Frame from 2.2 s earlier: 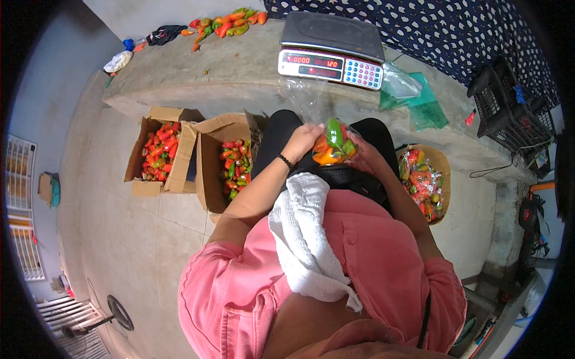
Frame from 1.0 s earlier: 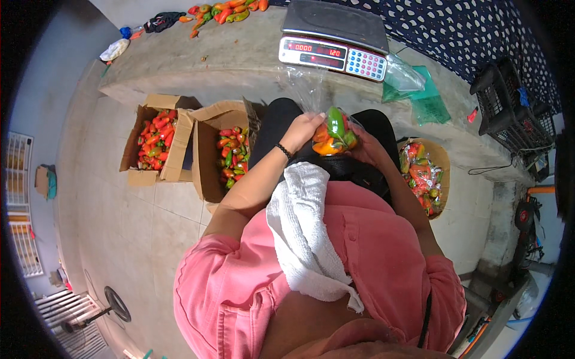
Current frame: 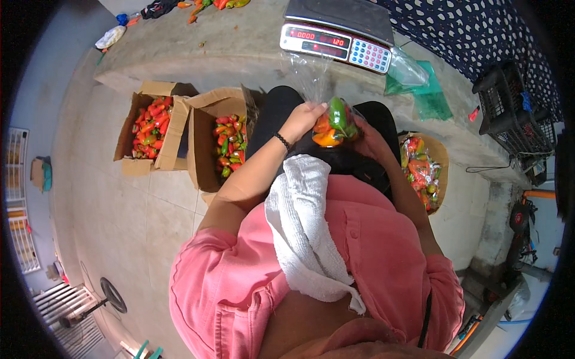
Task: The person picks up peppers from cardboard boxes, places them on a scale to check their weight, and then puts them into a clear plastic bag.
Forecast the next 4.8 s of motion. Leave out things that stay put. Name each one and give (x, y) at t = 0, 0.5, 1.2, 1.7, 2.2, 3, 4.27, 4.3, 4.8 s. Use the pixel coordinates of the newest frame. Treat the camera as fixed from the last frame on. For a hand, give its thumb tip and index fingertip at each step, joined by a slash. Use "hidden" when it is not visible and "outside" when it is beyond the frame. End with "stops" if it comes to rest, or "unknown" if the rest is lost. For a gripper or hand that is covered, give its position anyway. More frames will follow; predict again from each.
clear plastic bag of mixed peppers: (334, 123) (335, 124) (337, 130) (353, 119) (354, 123) (360, 109) (332, 130) (330, 133) (320, 140)
left hand: (324, 104)/(326, 117) (325, 105)/(325, 116) (323, 115)/(324, 110) (341, 100)/(344, 97) (346, 99)/(349, 97) (346, 75)/(356, 69) (358, 96)/(360, 108) (360, 100)/(360, 111) (356, 118)/(351, 124)
right hand: (355, 116)/(340, 113) (357, 117)/(342, 113) (352, 131)/(346, 119) (377, 116)/(350, 115) (358, 124)/(343, 121) (364, 122)/(347, 120) (382, 128)/(392, 88) (376, 129)/(387, 88) (378, 140)/(364, 113)

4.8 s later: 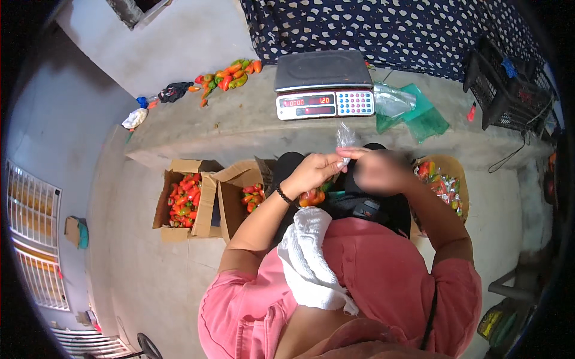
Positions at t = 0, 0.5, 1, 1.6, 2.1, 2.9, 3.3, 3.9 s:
clear plastic bag of mixed peppers: (314, 192) (308, 193) (311, 192) (357, 170) (330, 152) (340, 172) (364, 131) (356, 162)
left hand: (342, 166)/(341, 171) (336, 174)/(337, 173) (333, 171)/(332, 170) (339, 160)/(331, 127) (327, 133)/(324, 134) (341, 141)/(343, 123) (366, 205)/(375, 190) (339, 127)/(346, 123)
right hand: (359, 179)/(342, 160) (359, 180)/(350, 181) (355, 173)/(359, 166) (335, 144)/(339, 153) (353, 106)/(350, 119) (356, 101)/(355, 115) (350, 96)/(347, 109) (348, 99)/(345, 111)

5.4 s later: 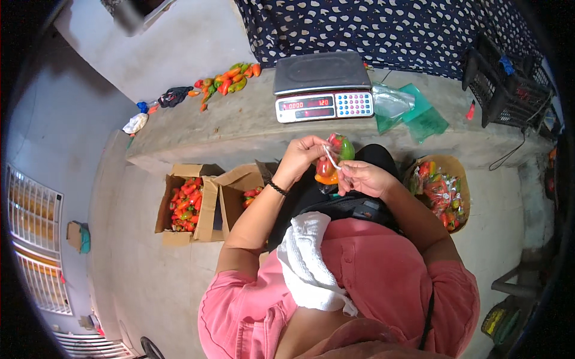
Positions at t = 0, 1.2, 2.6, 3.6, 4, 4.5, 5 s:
clear plastic bag of mixed peppers: (333, 160) (367, 145) (344, 184) (342, 179) (343, 181) (338, 175) (329, 175)
left hand: (325, 146)/(329, 148) (335, 149)/(336, 145) (335, 175)/(338, 172) (335, 179)/(340, 173) (339, 179)/(343, 173) (336, 182)/(340, 173) (334, 182)/(339, 177)
right hand: (345, 165)/(340, 177) (354, 161)/(344, 175) (339, 182)/(335, 174) (343, 192)/(336, 176) (339, 187)/(334, 173) stops

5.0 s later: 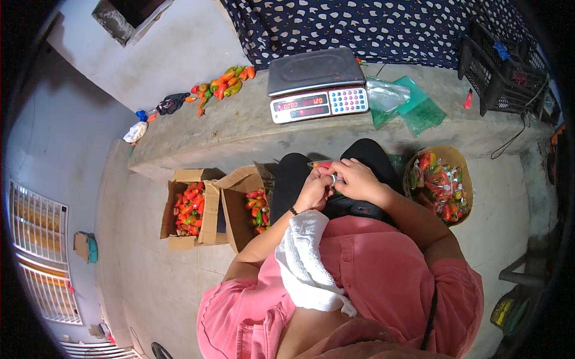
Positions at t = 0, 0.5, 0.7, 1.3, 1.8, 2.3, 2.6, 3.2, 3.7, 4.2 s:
clear plastic bag of mixed peppers: (325, 172) (322, 171) (321, 167) (319, 167) (317, 182) (311, 177) (312, 178) (445, 171) (445, 171) hidden
left hand: (332, 179)/(337, 174) (329, 178)/(325, 173) (325, 177)/(320, 171) (325, 180)/(319, 174) (314, 180)/(303, 171) (312, 190)/(303, 184) (315, 190)/(307, 185) (241, 213)/(243, 214) (258, 251)/(257, 254) (266, 194)/(273, 198)
right hand: (336, 183)/(330, 171) (331, 180)/(331, 173) (330, 181)/(328, 171) (327, 188)/(324, 172) (319, 189)/(310, 179) (318, 193)/(311, 184) (319, 195)/(310, 185) (461, 148)/(469, 139) (374, 165)/(376, 149) (378, 165)/(377, 151)

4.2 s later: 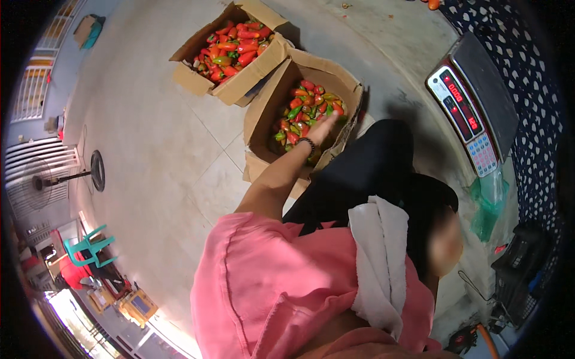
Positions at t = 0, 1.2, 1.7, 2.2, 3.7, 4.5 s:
left hand: (338, 115)/(334, 118) (308, 114)/(308, 92) (301, 118)/(296, 100) (306, 122)/(297, 104) (501, 104)/(502, 98) (376, 54)/(374, 56)

